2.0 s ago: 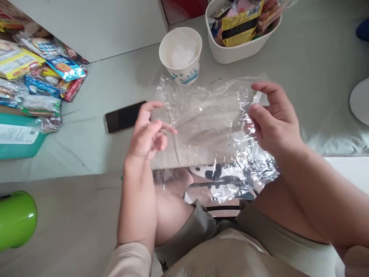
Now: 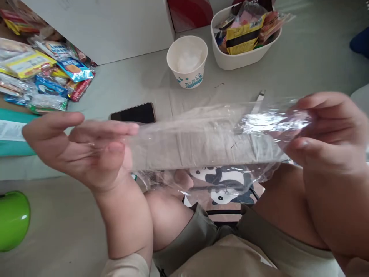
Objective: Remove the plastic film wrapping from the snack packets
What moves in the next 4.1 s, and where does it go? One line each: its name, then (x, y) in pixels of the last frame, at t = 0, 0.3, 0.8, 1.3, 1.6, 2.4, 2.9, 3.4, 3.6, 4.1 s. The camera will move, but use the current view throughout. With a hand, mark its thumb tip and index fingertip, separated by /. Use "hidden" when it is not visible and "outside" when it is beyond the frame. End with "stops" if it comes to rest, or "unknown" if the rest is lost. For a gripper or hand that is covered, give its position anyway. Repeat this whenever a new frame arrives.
clear plastic film: (210, 146) (227, 129) (204, 126) (206, 123) (207, 125) (207, 122) (205, 122) (204, 121) (204, 122) (200, 130)
left hand: (110, 134)/(82, 117) (148, 121)/(117, 93) (166, 113)/(160, 105) (172, 118)/(166, 109) (174, 119)/(169, 114) (172, 118)/(169, 113) (168, 118)/(167, 112) (166, 121)/(167, 113) (165, 121)/(166, 114) (163, 130)/(165, 124)
right hand: (283, 149)/(297, 104) (289, 142)/(324, 78) (238, 128)/(249, 92) (243, 123)/(251, 91) (241, 123)/(242, 95) (230, 136)/(227, 135) (223, 145)/(226, 150) (234, 130)/(226, 124) (235, 128)/(229, 129) (228, 148)/(228, 146)

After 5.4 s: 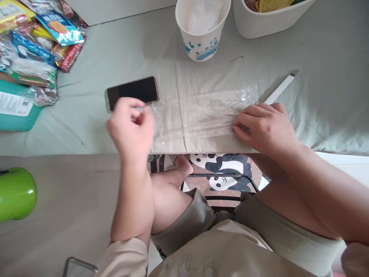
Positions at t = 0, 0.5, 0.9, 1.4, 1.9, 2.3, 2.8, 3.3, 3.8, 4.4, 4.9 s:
clear plastic film: (205, 115) (207, 121) (208, 127) (212, 121) (214, 94) (225, 94) (250, 118) (218, 113) (215, 115) (217, 112) (216, 119)
left hand: (155, 107)/(158, 105) (209, 131)/(214, 109) (212, 142)/(219, 120) (197, 139)/(191, 117) (193, 120)/(176, 89) (200, 132)/(197, 100) (222, 152)/(224, 121) (204, 107)/(194, 89) (207, 108)/(198, 90) (206, 108)/(192, 86) (203, 112)/(198, 94)
right hand: (238, 121)/(240, 129) (242, 101)/(236, 101) (216, 109)/(210, 99) (222, 113)/(224, 113) (238, 89)/(248, 61) (252, 121)/(261, 106) (279, 141)/(328, 71) (234, 113)/(243, 76) (231, 108)/(236, 80) (224, 91)/(232, 68) (244, 82)/(247, 65)

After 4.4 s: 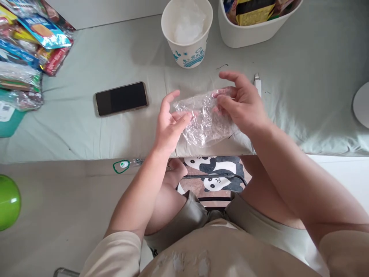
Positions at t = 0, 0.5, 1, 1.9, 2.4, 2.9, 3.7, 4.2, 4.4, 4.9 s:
clear plastic film: (205, 118) (204, 125) (196, 128) (195, 116) (197, 116) (196, 123) (203, 125) (198, 124) (202, 118) (200, 20)
left hand: (193, 115)/(180, 93) (190, 118)/(186, 101) (184, 116)/(174, 94) (192, 112)/(189, 115) (191, 115)/(188, 109) (176, 113)/(180, 118) (205, 129)/(212, 122) (195, 123)/(201, 112) (207, 125)/(200, 104) (192, 107)/(189, 105)
right hand: (210, 99)/(217, 77) (227, 91)/(230, 75) (209, 127)/(202, 115) (217, 101)/(214, 92) (208, 117)/(207, 117) (216, 110)/(218, 128) (202, 137)/(210, 139) (201, 128)/(203, 122) (205, 117)/(211, 117) (216, 15)/(206, 16)

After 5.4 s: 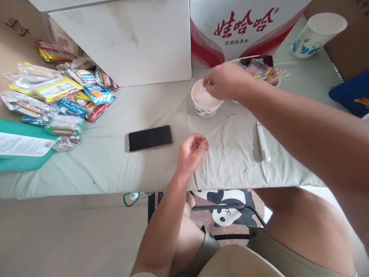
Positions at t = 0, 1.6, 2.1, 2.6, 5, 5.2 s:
clear plastic film: (206, 94) (339, 50) (344, 49) hidden hidden hidden
paper cup holding crumpled film: (206, 99) (324, 54) (335, 55) (341, 49) stops
white tub of snacks: (259, 71) hidden hidden (316, 30) stops
clear plastic bowl: (61, 37) hidden hidden hidden hidden (3, 37)
left hand: (209, 142)/(206, 143) (297, 81)/(296, 79) (309, 68)/(309, 66) (298, 77)/(297, 71) (70, 79)/(76, 78) (71, 80)/(68, 71)

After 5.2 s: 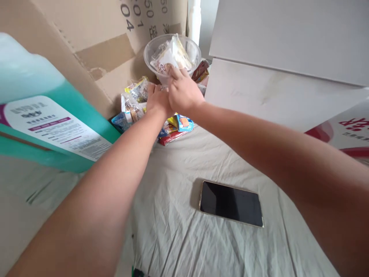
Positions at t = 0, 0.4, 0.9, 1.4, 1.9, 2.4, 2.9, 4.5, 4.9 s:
clear plastic bowl: (172, 57) (172, 90) outside outside stops
bunch of film-wrapped snack packets: (172, 55) (169, 89) (329, 224) (300, 213) (315, 218) (298, 151) (183, 144) (209, 130) (209, 130)
left hand: (179, 99)/(177, 91) (184, 130)/(176, 146) outside outside/(359, 239) outside unknown
right hand: (169, 90)/(164, 90) (203, 131)/(185, 127) outside outside outside outside outside unknown

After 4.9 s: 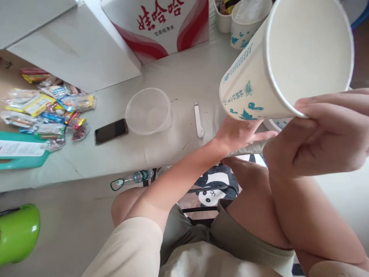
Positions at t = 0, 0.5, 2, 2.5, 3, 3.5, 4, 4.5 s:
white utility knife: (198, 120) (198, 120) (198, 120) (210, 113) (222, 105) (223, 92) (172, 116) (134, 148)
empty paper cup with blue print: (288, 65) (176, 88) (170, 85) stops
yellow and red film-wrapped snack packet: (76, 121) (76, 121) (56, 133) (97, 112) (199, 119) (187, 94) (123, 130) (122, 137)
small brown snack packet: (80, 133) (80, 133) (65, 136) (138, 132) (178, 128) (198, 126) (198, 126) hidden
right hand: (314, 116)/(281, 112) (179, 100)/(177, 100) (179, 122)/(176, 114) (192, 116)/(194, 107) (225, 111)/(227, 108) (224, 103)/(225, 102) (166, 120)/(165, 100) (126, 145)/(126, 141)

